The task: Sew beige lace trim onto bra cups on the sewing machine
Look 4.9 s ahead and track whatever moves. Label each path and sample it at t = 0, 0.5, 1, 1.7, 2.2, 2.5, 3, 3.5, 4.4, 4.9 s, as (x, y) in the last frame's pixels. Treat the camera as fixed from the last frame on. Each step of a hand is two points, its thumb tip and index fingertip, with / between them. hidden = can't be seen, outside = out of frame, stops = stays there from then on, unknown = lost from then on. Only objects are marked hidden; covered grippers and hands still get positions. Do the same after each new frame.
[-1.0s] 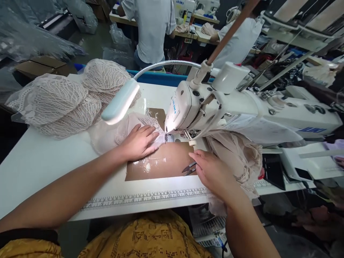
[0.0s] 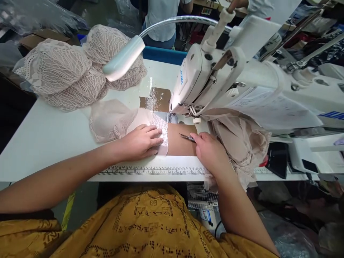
beige lace bra cup: (147, 128) (146, 128) (151, 132) (156, 132) (155, 131) (155, 127) (152, 119) (150, 115) (145, 108) (145, 123)
small black thread snips: (188, 138) (196, 138) (204, 139) (204, 139) (204, 139) (204, 139) (204, 139) (204, 139) (185, 137) (187, 136)
left hand: (158, 150)/(163, 143) (160, 148)/(164, 138) (164, 132)/(166, 127) (168, 131)/(171, 124) (167, 133)/(170, 123) (163, 137)/(168, 126) (161, 128)/(166, 125) (156, 126)/(164, 125) (158, 121)/(160, 115) unknown
right hand: (200, 144)/(192, 135) (182, 140)/(173, 133) (172, 133)/(167, 130) (175, 133)/(170, 130) (176, 133)/(170, 128) (177, 136)/(169, 131) (177, 134)/(169, 130) (177, 135)/(169, 132) (191, 136)/(185, 129) (197, 143)/(189, 134)

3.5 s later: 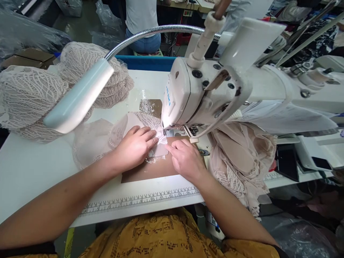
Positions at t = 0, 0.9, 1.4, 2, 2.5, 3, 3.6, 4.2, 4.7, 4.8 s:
beige lace bra cup: (142, 133) (134, 125) (137, 143) (139, 166) (137, 180) (136, 187) (138, 188) (138, 188) (139, 182) (138, 178)
small black thread snips: (205, 153) (184, 151) (185, 148) (185, 152) (173, 155) (176, 152) (172, 158) (170, 153) (175, 161) (173, 159)
left hand: (149, 144)/(158, 141) (151, 138)/(153, 130) unknown
right hand: (174, 151)/(165, 147) (189, 151)/(182, 143) (197, 157)/(187, 147) (184, 155)/(177, 151) (163, 157)/(163, 159) (174, 155)/(168, 148) (166, 162)/(162, 156) (167, 155)/(165, 150) (165, 164)/(168, 168) (166, 162)/(168, 167)

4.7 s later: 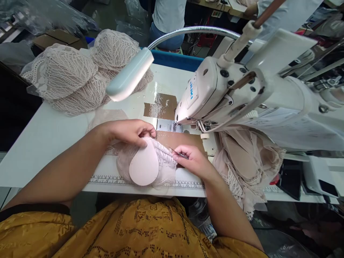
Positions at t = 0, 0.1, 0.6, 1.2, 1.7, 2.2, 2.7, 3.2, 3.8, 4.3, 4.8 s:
beige lace bra cup: (146, 165) (146, 161) (154, 169) (155, 168) (154, 170) (156, 170) (157, 167) (158, 156) (162, 153) (157, 145) (155, 142)
small black thread snips: (181, 154) (180, 151) (180, 146) (184, 143) (173, 147) (172, 143) (179, 146) (189, 147) (178, 145) (177, 145) (176, 146)
left hand: (149, 146)/(156, 140) (151, 143)/(158, 137) (169, 150)/(166, 148) (171, 149)/(169, 151) (172, 152)/(161, 155) (173, 155)/(161, 154) (156, 152)/(156, 149) (154, 135)/(158, 131) (169, 133)/(170, 132) (165, 138)/(173, 126) (165, 133)/(174, 131)
right hand: (172, 154)/(174, 159) (174, 152)/(174, 158) (172, 147)/(172, 151) (185, 142)/(177, 139) (172, 150)/(168, 147) (172, 146)/(170, 144) (171, 147)/(173, 150) (179, 144)/(186, 151) (180, 145)/(173, 137) (180, 144)/(174, 134) (179, 147)/(172, 135)

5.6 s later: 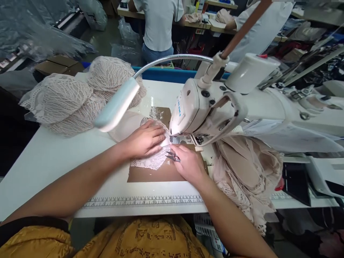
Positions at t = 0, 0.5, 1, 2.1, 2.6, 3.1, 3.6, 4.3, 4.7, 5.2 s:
beige lace bra cup: (150, 147) (152, 162) (148, 193) (146, 194) (143, 186) (179, 185) (178, 192) stops
beige lace bra cup: (127, 125) (127, 125) (127, 125) (127, 125) (127, 140) (128, 164) (130, 171) (135, 177) (134, 177) (135, 181)
small black thread snips: (173, 156) (173, 157) (163, 172) (157, 165) (144, 182) (184, 165) (159, 161) (158, 153) (155, 151) (151, 155)
left hand: (163, 148)/(166, 139) (157, 179)/(163, 175) (140, 190)/(146, 177) (158, 170)/(156, 176) (138, 140)/(140, 124) (139, 148)/(137, 150) (126, 158)/(131, 153) (146, 160)/(147, 157) (148, 158)/(151, 159) (151, 161)/(151, 164)
right hand: (176, 157)/(168, 145) (164, 160)/(162, 152) (155, 179)/(160, 183) (156, 167)/(154, 167) (149, 183)/(139, 181) (174, 165)/(170, 160) (150, 166)/(161, 169) (147, 155)/(148, 158) (156, 155)/(152, 148) (151, 158)/(150, 156)

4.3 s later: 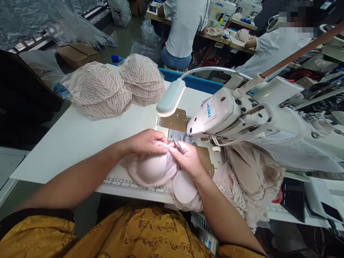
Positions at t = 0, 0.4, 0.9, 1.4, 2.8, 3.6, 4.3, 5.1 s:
beige lace bra cup: (152, 166) (152, 165) (153, 167) (154, 170) (170, 142) (170, 139) (168, 137) (168, 135)
small black thread snips: (178, 147) (175, 145) (171, 148) (176, 145) (187, 153) (183, 154) (184, 156) (204, 172)
left hand: (167, 151)/(166, 149) (170, 150)/(169, 151) (173, 152)/(169, 156) (174, 154)/(170, 155) (170, 149)/(181, 143) (171, 146)/(183, 140) (172, 145)/(182, 140) (172, 141)/(178, 135)
right hand: (169, 147)/(168, 150) (177, 149)/(171, 142) (172, 150)/(169, 148) (171, 150)/(171, 144) (191, 155)/(185, 144) (190, 156)/(183, 146) (188, 156)/(182, 145) (200, 174)/(203, 178)

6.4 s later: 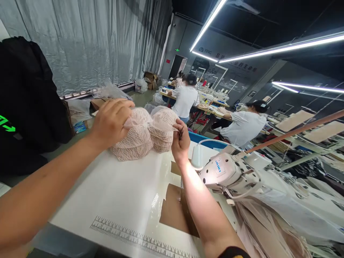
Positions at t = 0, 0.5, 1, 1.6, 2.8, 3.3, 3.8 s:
beige lace bra cup: (163, 119) (162, 128) stops
beige lace bra cup: (134, 122) (132, 133) (129, 130) stops
small black thread snips: (181, 133) (179, 191) outside (283, 241) outside (315, 252) (214, 246)
beige lace bra cup with loose mesh: hidden hidden hidden outside outside (148, 256) (142, 254)
beige lace bra cup with loose mesh: hidden hidden hidden hidden outside (155, 187) (152, 183)
loose bunch of beige lace and cup pieces: (263, 229) (263, 229) (263, 229) (276, 256) (274, 255) (269, 252) outside
left hand: (129, 121)/(131, 119) (142, 149)/(138, 135) (167, 213)/(169, 201) outside outside (146, 192)/(147, 194) (166, 216)/(166, 202)
right hand: (177, 131)/(172, 126) (185, 195)/(173, 189) outside (286, 243)/(280, 240) outside/(253, 245) (303, 248)/(311, 247) (218, 251)/(202, 230)

